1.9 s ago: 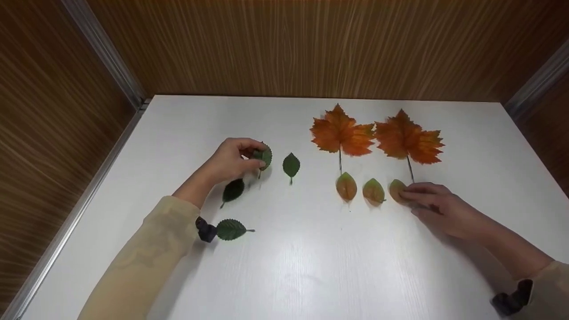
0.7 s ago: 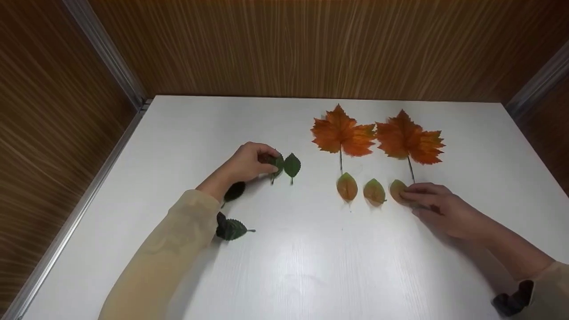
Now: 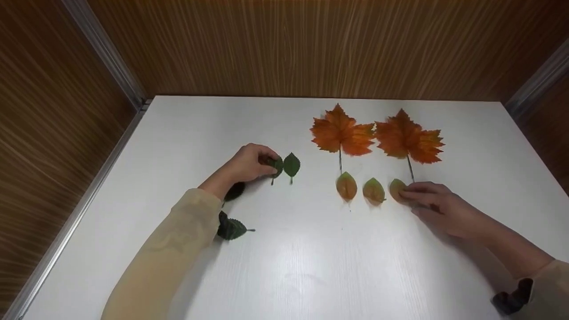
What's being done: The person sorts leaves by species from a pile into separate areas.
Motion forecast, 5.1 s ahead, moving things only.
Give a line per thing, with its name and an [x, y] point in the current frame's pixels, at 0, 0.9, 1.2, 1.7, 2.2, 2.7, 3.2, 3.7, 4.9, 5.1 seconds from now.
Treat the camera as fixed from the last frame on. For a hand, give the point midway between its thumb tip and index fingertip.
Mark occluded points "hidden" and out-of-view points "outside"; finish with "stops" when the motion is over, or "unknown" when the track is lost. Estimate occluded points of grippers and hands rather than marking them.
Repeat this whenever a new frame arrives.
small dark green leaf: [235, 191] [235, 191] [235, 191] [235, 191] [235, 191] [235, 191] [234, 189] [235, 189] [239, 170] [241, 169]
left hand: [283, 164] [280, 164] [279, 164] [277, 163] [265, 159] [240, 171] [238, 182] [241, 186] [243, 167] [246, 164]

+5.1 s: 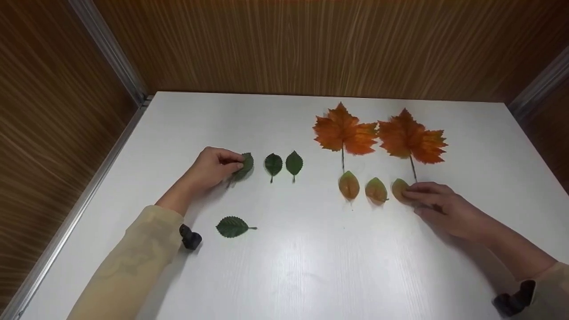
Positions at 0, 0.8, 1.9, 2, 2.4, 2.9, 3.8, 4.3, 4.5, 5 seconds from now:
left hand: [249, 162] [254, 161] [251, 165] [251, 165] [251, 165] [252, 172] [249, 177] stops
right hand: [413, 201] [413, 201] [413, 201] [413, 201] [413, 199] [414, 199] [427, 182] [352, 187] [320, 198] [272, 217]

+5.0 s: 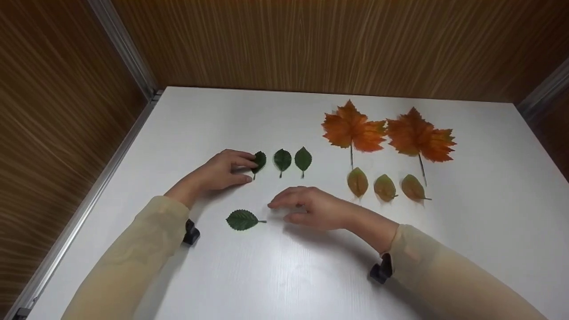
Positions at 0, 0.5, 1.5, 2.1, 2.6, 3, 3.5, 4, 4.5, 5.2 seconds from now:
serrated green leaf: [242, 220] [242, 219] [243, 219] [260, 209] [299, 167] [322, 154] [324, 152] [321, 156] stops
right hand: [283, 211] [263, 219] [261, 224] [274, 211] [309, 174] [331, 160] [335, 158] [330, 162] stops

